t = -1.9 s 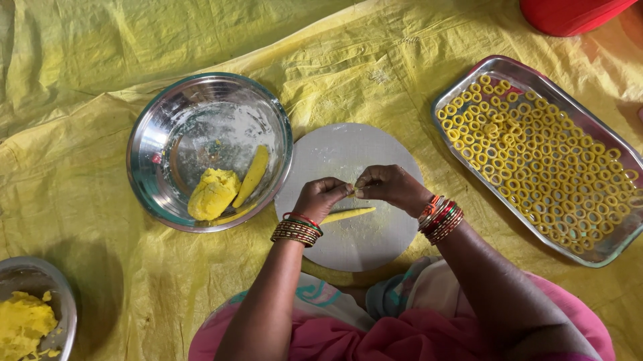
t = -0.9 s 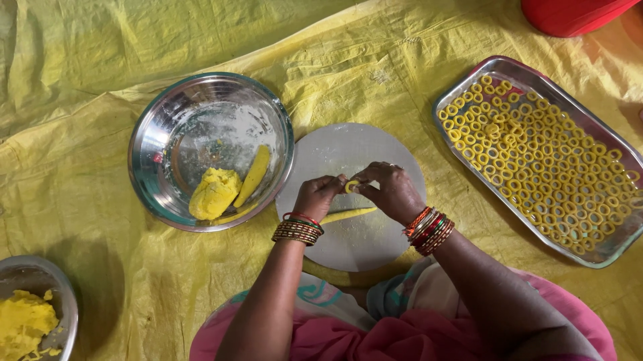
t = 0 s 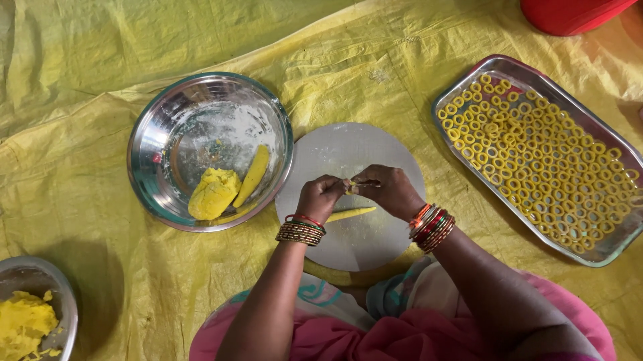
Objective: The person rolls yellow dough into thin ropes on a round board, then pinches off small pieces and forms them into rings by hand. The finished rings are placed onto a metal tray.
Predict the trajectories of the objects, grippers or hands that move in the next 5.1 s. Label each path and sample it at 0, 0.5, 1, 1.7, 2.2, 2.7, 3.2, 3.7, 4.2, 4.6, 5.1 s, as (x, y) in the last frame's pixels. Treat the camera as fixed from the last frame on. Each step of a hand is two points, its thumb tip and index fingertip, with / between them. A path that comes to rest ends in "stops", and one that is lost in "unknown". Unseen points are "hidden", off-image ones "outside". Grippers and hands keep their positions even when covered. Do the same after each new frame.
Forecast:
left hand: (348, 183)/(346, 188) (352, 188)/(339, 172) (346, 198)/(339, 188) (356, 208)/(345, 203) (258, 151)/(262, 145) (268, 153)/(268, 155) (336, 165)/(332, 169) (360, 201)/(353, 203) (383, 222)/(366, 220) (368, 210)/(356, 208) (341, 189)/(339, 188)
right hand: (357, 191)/(357, 181) (368, 182)/(368, 178) (486, 151)/(483, 149) (367, 184)/(371, 180) (371, 177)/(376, 190) (367, 180)/(368, 193) (373, 157)/(354, 169) (378, 183)/(347, 194) (367, 187)/(333, 197) (349, 207)/(341, 200) (347, 201)/(351, 209)

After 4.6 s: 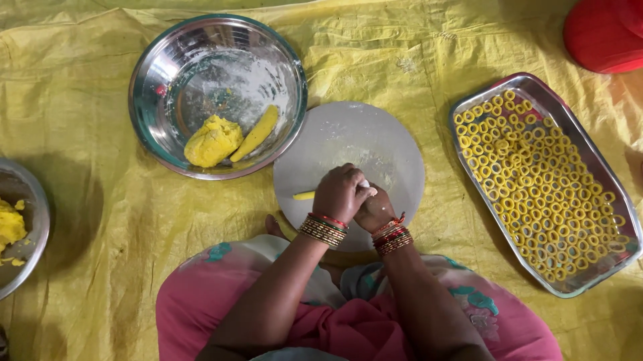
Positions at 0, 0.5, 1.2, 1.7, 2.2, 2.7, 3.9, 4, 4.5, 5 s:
left hand: (371, 192)/(360, 187) (350, 167)/(348, 165) (352, 169)/(347, 172) (348, 168)/(348, 165) (353, 168)/(348, 166) (354, 173)/(348, 170) (351, 166)/(350, 168) (369, 195)/(353, 169) (353, 167)/(345, 175) (372, 188)/(356, 180)
right hand: (351, 186)/(344, 177) (351, 180)/(353, 188) (365, 173)/(361, 180) (373, 169)/(374, 167) (374, 165)/(368, 172) (370, 167)/(366, 179) (385, 175)/(343, 178) (390, 172)/(347, 177) (385, 173)/(345, 181) (392, 174)/(346, 180)

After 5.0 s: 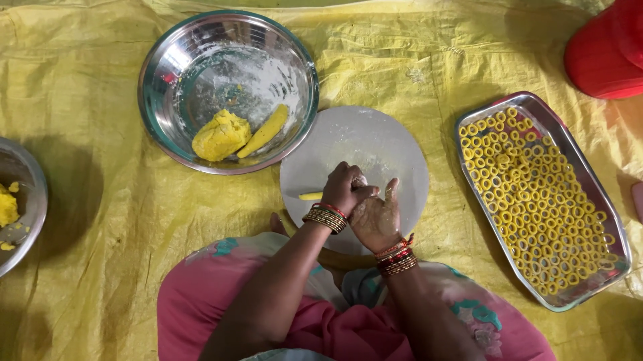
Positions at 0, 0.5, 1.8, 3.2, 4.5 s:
left hand: (376, 191)/(360, 183) (373, 202)/(366, 173) (381, 195)/(362, 153) (368, 176)/(377, 172) (401, 202)/(372, 173)
right hand: (398, 179)/(353, 182) (409, 176)/(355, 176) (404, 171)/(359, 165) (357, 192)/(360, 178) (441, 169)/(392, 142)

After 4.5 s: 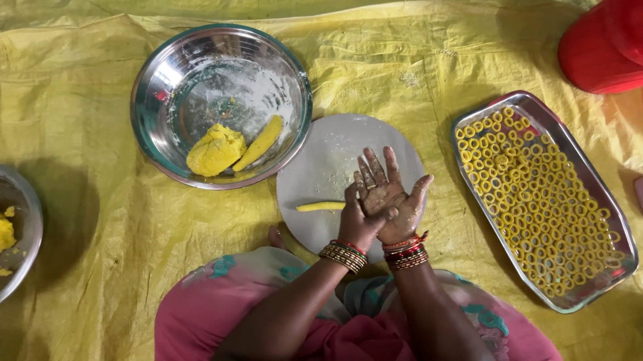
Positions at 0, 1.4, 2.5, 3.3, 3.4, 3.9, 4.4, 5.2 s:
left hand: (395, 209)/(365, 180) (387, 211)/(383, 195) (357, 185)/(372, 206) (379, 194)/(371, 189) (376, 194)/(369, 195) (393, 210)/(381, 188) (382, 199)/(386, 201) (332, 179)/(356, 184)
right hand: (433, 175)/(383, 148) (417, 178)/(378, 150) (411, 183)/(378, 152) (415, 179)/(382, 155) (420, 177)/(382, 154) (425, 179)/(382, 156) (393, 188)/(373, 164) (347, 188)/(350, 154)

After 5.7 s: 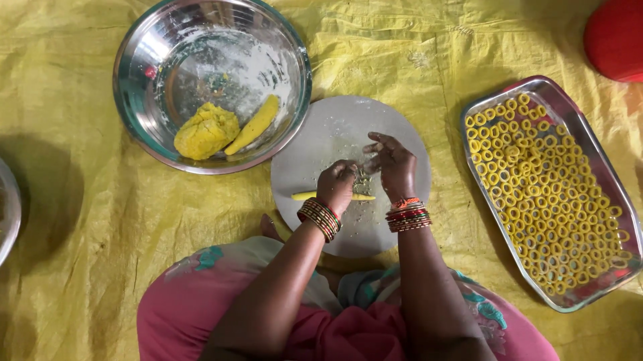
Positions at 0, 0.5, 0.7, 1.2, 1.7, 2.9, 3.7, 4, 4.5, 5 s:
thin yellow dough rope: (354, 198) (354, 198) (354, 198) (354, 198) (354, 198) (354, 198) (341, 220) (338, 172) (312, 170) (320, 173)
left hand: (354, 166)/(356, 165) (386, 180)/(369, 154) (373, 168)/(358, 165) (369, 164)/(364, 142) (368, 159)/(354, 165) (328, 148)/(362, 143) (341, 165)/(320, 135) (349, 162)/(326, 130) (350, 147)/(329, 120) (348, 150)/(328, 125)
right hand: (382, 150)/(374, 137) (422, 145)/(370, 131) (411, 150)/(356, 133) (424, 147)/(361, 134) (419, 151)/(361, 134) (337, 176)/(340, 150) (344, 213)/(348, 198) (341, 159)/(352, 131) (295, 210)/(305, 183) (319, 190)/(323, 171)

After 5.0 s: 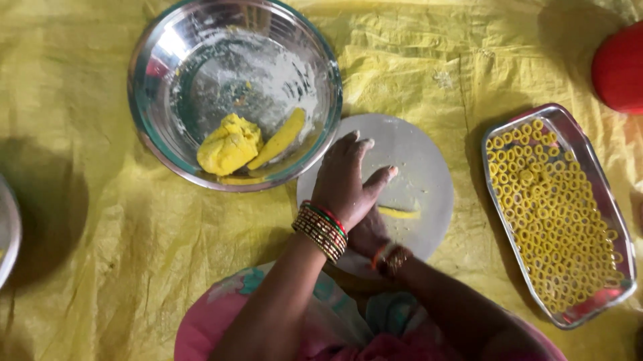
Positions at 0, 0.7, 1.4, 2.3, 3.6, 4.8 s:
thin yellow dough rope: (382, 210) (395, 211) (414, 185) (394, 210) (404, 216) (426, 147)
left hand: (391, 174)/(368, 144) (389, 176)/(368, 148) (384, 181)/(366, 153) (389, 181)/(372, 152) (384, 181)/(367, 155) (386, 188)/(372, 157)
right hand: (337, 202)/(340, 180) (410, 221)/(420, 186) (406, 164)/(418, 146) (339, 217)/(353, 180) (362, 194)/(378, 161) (398, 146)/(411, 121)

